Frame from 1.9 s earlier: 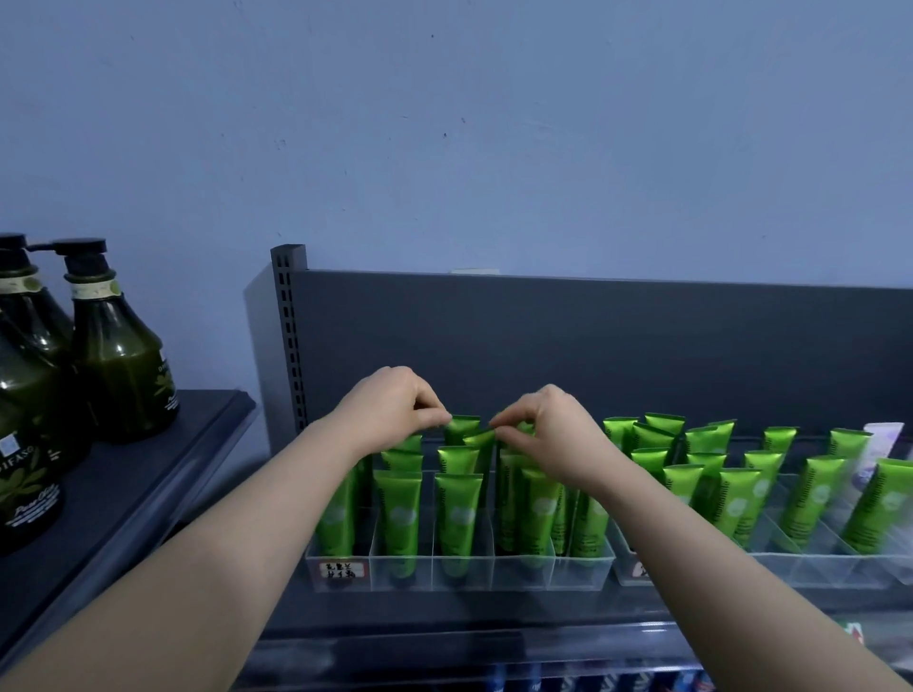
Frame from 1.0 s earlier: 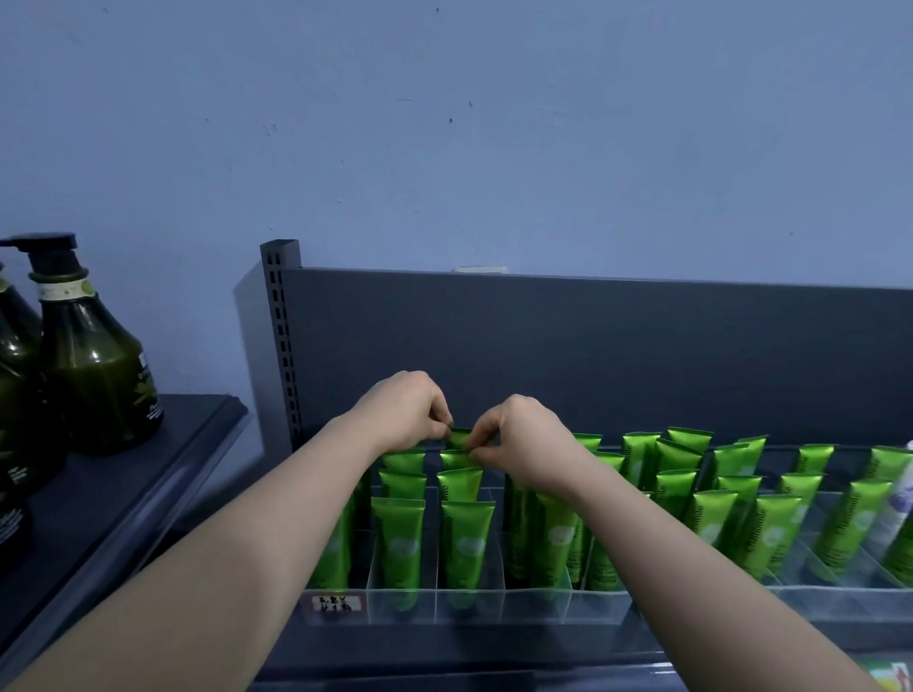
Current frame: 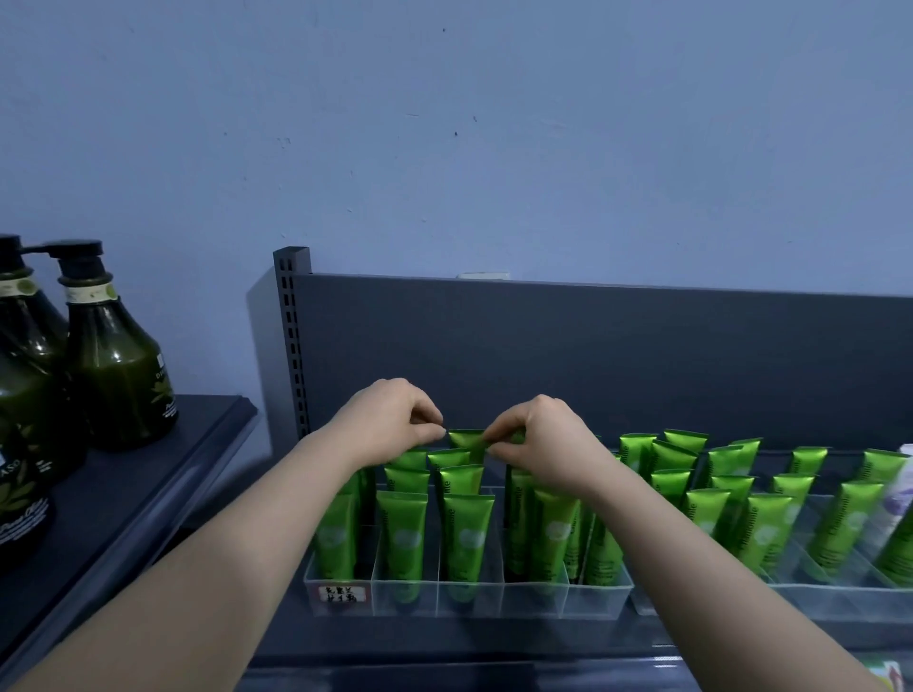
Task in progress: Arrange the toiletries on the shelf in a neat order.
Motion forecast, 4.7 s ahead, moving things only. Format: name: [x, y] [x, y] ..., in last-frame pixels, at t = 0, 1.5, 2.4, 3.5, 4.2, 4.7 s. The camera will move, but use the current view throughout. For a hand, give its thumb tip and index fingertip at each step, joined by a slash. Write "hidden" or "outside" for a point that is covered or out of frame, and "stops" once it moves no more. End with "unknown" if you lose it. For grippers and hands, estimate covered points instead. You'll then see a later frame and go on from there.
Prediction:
green tube: [449, 459] [470, 459] [472, 457] [466, 461] stops
left hand: [445, 428]/[444, 420] [467, 443]/[472, 439] [462, 452]/[465, 442] [458, 460]/[460, 445] [457, 460]/[458, 442] [460, 439]/[465, 424]
right hand: [493, 447]/[482, 442] [495, 469]/[486, 468] [485, 477]/[485, 468] [483, 498]/[483, 496] [489, 502]/[488, 497] [510, 477]/[509, 472]

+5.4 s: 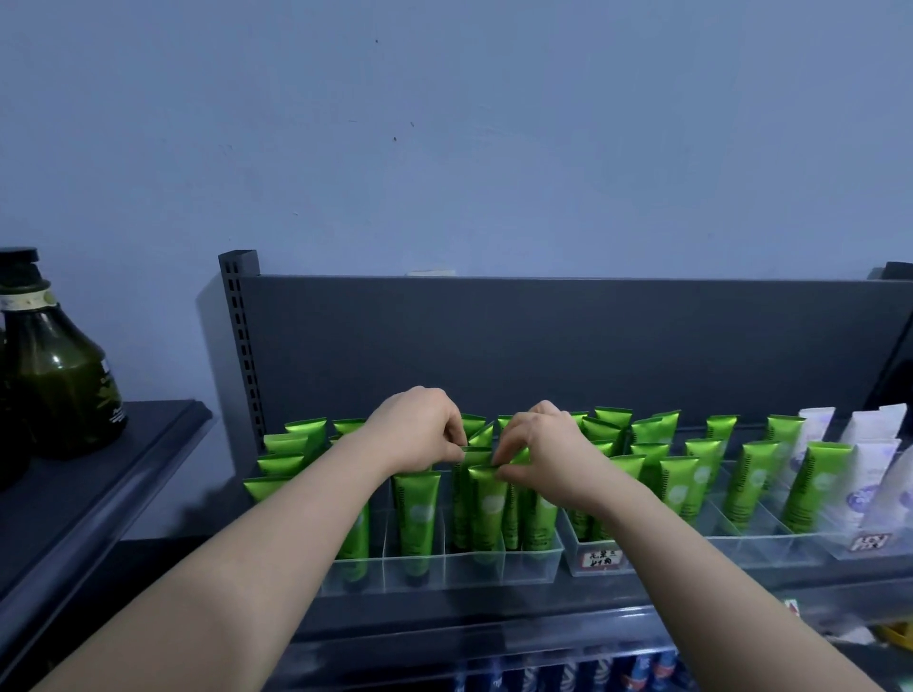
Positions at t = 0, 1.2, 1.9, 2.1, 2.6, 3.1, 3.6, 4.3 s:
green tube: [486, 511] [469, 521] stops
green tube: [482, 437] [482, 437] [465, 438] [463, 438] [464, 439] hidden hidden hidden
green tube: hidden hidden hidden hidden [510, 466] [516, 486] [546, 442] [546, 442]
left hand: [464, 453]/[466, 447] [454, 412]/[461, 395] [454, 420]/[457, 414] [455, 417]/[459, 415] [466, 392]/[465, 392] [530, 449]/[508, 451] [527, 436]/[524, 440] [518, 453]/[520, 447]
right hand: [488, 468]/[486, 462] [494, 416]/[476, 412] [480, 427]/[467, 426] [476, 432]/[465, 427] [520, 414]/[503, 414] [574, 453]/[551, 463] [565, 480]/[556, 478] [546, 476]/[539, 475]

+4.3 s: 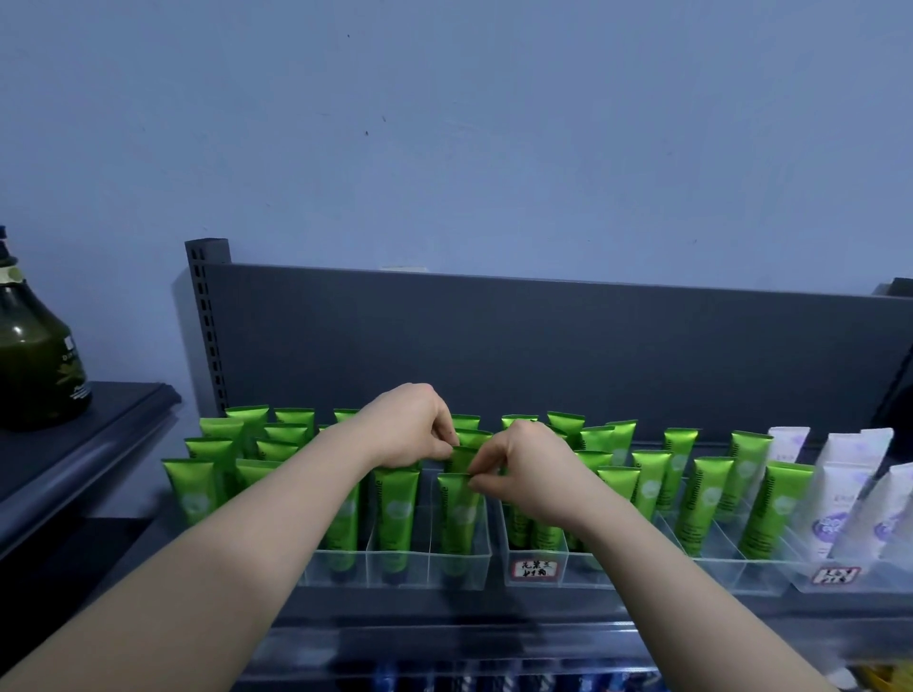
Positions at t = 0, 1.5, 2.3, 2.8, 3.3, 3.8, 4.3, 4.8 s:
green tube: [546, 534] [546, 534] [546, 534] [546, 534] [546, 534] [552, 504] [544, 506] [536, 507]
green tube: hidden hidden hidden hidden [526, 474] [535, 464] [534, 456] [528, 457]
left hand: [452, 452]/[456, 446] [450, 415]/[454, 414] [451, 418]/[456, 413] [445, 428]/[447, 428] [489, 412]/[490, 408] [532, 449]/[531, 443] stops
right hand: [470, 477]/[466, 475] [480, 426]/[472, 430] [485, 435]/[476, 430] [482, 437]/[473, 434] [570, 439]/[558, 428] [559, 468]/[555, 462] [551, 466]/[547, 464] [547, 465]/[541, 466]

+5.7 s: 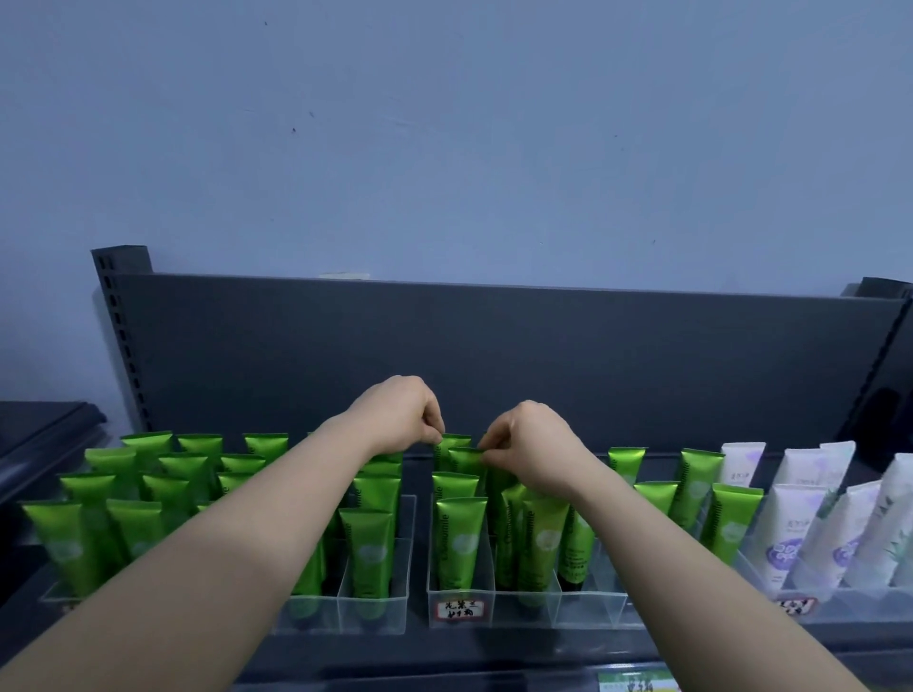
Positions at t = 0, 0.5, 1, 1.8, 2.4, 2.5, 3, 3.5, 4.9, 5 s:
green tube: hidden hidden hidden hidden hidden [516, 511] [517, 513] [529, 487] [519, 491] [519, 491]
left hand: [442, 438]/[444, 434] [443, 433]/[445, 434] [443, 431]/[441, 433] [435, 477]/[437, 467] [444, 460]/[442, 457] [457, 453]/[455, 448] [518, 479]/[515, 475] [519, 463]/[521, 463] [497, 429]/[500, 418] [497, 433]/[498, 429]
right hand: [484, 453]/[479, 450] [467, 460]/[465, 454] [480, 459]/[469, 450] [479, 503]/[474, 494] [476, 490]/[478, 478] [521, 467]/[515, 457] [559, 509]/[549, 502] [546, 514]/[544, 508] [545, 442]/[523, 441] [545, 444]/[527, 446]

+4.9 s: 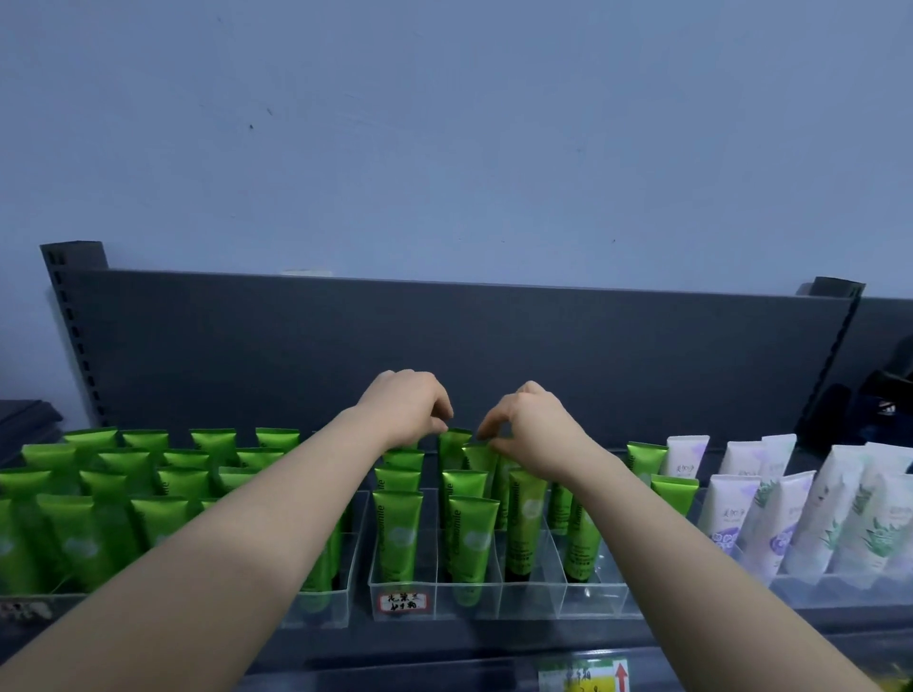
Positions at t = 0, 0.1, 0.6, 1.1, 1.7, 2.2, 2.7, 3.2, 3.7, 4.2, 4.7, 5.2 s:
green tube: [524, 521] [524, 521] [524, 521] [524, 521] [524, 521] [527, 522] [528, 531] stops
green tube: [514, 463] [514, 463] [514, 463] [514, 463] [514, 463] [530, 470] [531, 473] [525, 479] [517, 473] [521, 474] [521, 471] [522, 466]
left hand: [447, 423]/[452, 413] [447, 427]/[450, 424] [453, 428]/[453, 423] [445, 432]/[451, 426] [502, 424]/[501, 417] [510, 438]/[515, 437] [516, 442]/[520, 438] [520, 444]/[521, 439] [515, 449]/[514, 444] [524, 450]/[523, 444] [512, 453]/[512, 439] [513, 459]/[509, 447]
right hand: [492, 435]/[471, 435] [493, 437]/[475, 440] [478, 438]/[468, 441] [473, 446]/[466, 446] [541, 464]/[532, 456] [546, 475]/[537, 468] [546, 490]/[538, 481] [547, 497]/[539, 488] [539, 493]/[533, 482] [536, 495]/[532, 483] [542, 499]/[536, 485] [531, 499]/[532, 488]

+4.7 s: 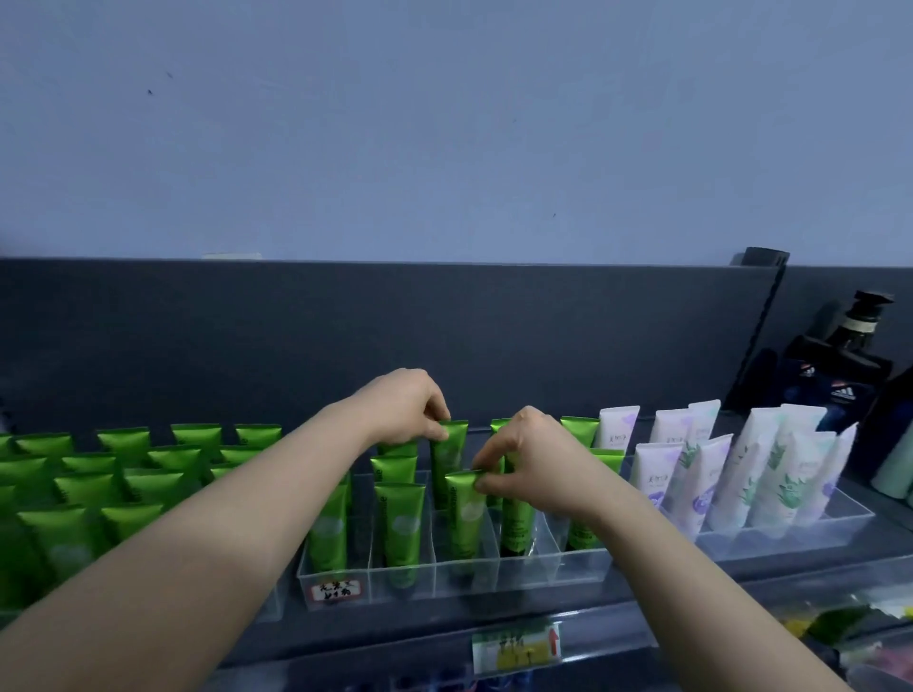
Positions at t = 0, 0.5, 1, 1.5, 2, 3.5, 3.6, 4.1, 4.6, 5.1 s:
green tube: [516, 524] [516, 524] [516, 524] [516, 524] [516, 524] [524, 503] [525, 505] [532, 512] stops
left hand: [447, 434]/[448, 420] [449, 441]/[445, 428] [454, 443]/[453, 431] [454, 441]/[455, 427] [458, 445]/[457, 431] [509, 428]/[502, 411] [503, 435]/[504, 424] [501, 434]/[502, 434] [512, 440]/[506, 430] [510, 439]/[505, 429]
right hand: [471, 479]/[466, 466] [459, 480]/[462, 469] [460, 479]/[458, 470] [461, 482]/[462, 470] [456, 484]/[460, 468] [523, 459]/[509, 443] [519, 460]/[510, 449] [531, 471]/[518, 467] [527, 473]/[515, 455] [526, 475]/[512, 453]

